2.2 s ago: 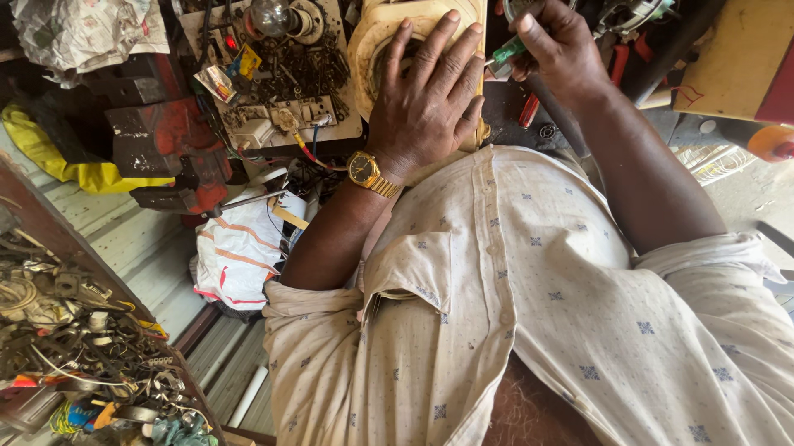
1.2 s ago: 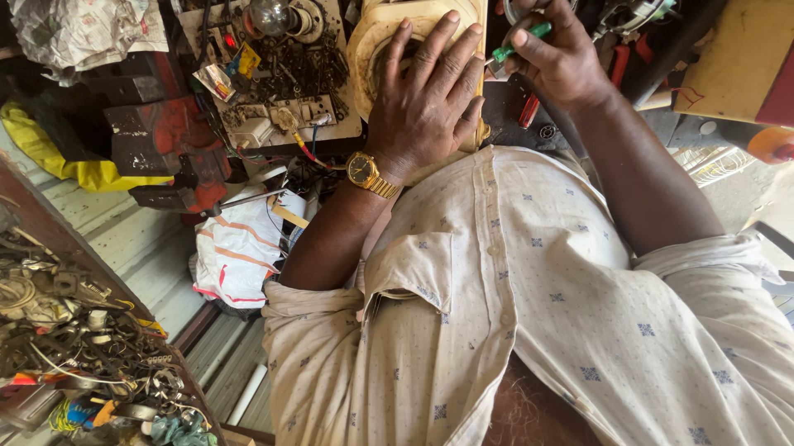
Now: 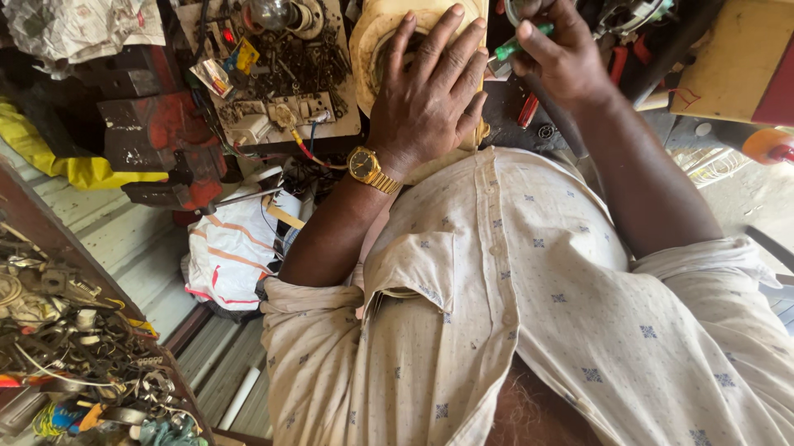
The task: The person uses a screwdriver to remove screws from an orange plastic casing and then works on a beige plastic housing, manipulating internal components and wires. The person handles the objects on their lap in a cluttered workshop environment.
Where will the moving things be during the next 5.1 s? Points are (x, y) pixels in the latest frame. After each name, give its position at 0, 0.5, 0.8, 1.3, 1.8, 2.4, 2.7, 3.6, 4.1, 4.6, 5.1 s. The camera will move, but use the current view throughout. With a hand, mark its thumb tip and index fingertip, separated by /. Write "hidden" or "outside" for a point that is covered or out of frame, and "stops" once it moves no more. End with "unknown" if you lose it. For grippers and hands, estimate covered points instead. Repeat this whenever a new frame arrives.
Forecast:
green-handled screwdriver: (509, 48) (523, 37) (548, 41) (573, 42) (540, 74) (508, 106) (495, 120) (499, 117) stops
beige plastic mixer housing: (419, 64) (424, 71) (401, 101) (390, 115) (390, 115) (409, 103) stops
left hand: (482, 95)/(476, 53) (481, 94)/(475, 47) (408, 162)/(367, 119) (310, 152)/(260, 145) (304, 140)/(257, 135) (433, 121)/(349, 48) (434, 119)/(350, 49) stops
right hand: (521, 24)/(523, 16) (548, 15)/(554, 14) (565, 35)/(558, 39) (571, 53)/(577, 37) (498, 126)/(494, 111) (476, 135)/(482, 137) (480, 137)/(485, 123) stops

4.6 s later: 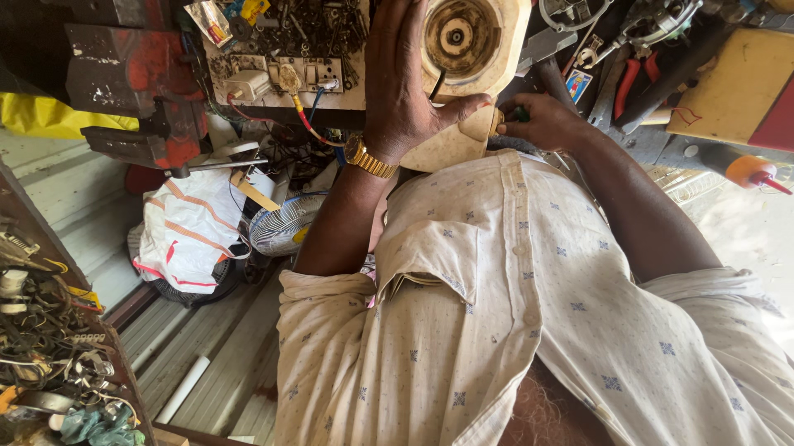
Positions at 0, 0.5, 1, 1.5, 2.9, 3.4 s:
green-handled screwdriver: (519, 113) (519, 114) (515, 119) (652, 105) (534, 54) (525, 73)
beige plastic mixer housing: (453, 77) (454, 77) (450, 74) (453, 70) (449, 116) (450, 112)
right hand: (500, 130)/(503, 113) (500, 130)/(504, 113) (503, 135)/(506, 108) (687, 44)/(669, 55) (517, 57)/(548, 32) (518, 74)/(527, 55)

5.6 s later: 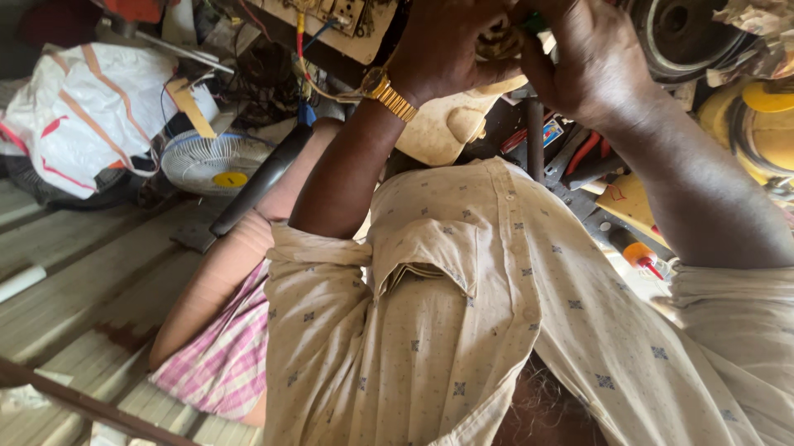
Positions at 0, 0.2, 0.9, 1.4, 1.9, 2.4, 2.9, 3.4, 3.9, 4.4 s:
green-handled screwdriver: (533, 22) (534, 19) (501, 12) hidden hidden hidden hidden hidden hidden (573, 44)
beige plastic mixer housing: (465, 94) (460, 93) (439, 74) (431, 74) (424, 79) (485, 73) (542, 93) (539, 88) (532, 65) (506, 61)
left hand: (519, 74)/(513, 12) (518, 76)/(513, 16) (500, 78)/(494, 19) (493, 71)/(489, 14) (479, 72)/(468, 19) (497, 60)/(503, 4) (575, 62)/outside (573, 64)/outside (560, 59)/(567, 7) (549, 75)/(549, 13)
right hand: (534, 43)/outside (533, 33)/outside (495, 29)/outside unknown

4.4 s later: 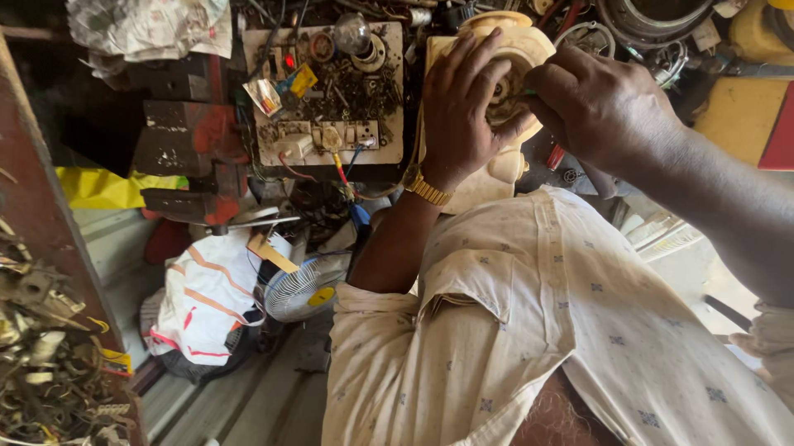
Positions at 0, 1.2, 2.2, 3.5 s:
left hand: (533, 108)/(503, 63) (544, 109)/(497, 42) (546, 107)/(502, 43) (547, 113)/(503, 51)
right hand: (525, 105)/(535, 85) (535, 90)/(552, 77) (544, 93)/(555, 86) (530, 100)/(550, 91)

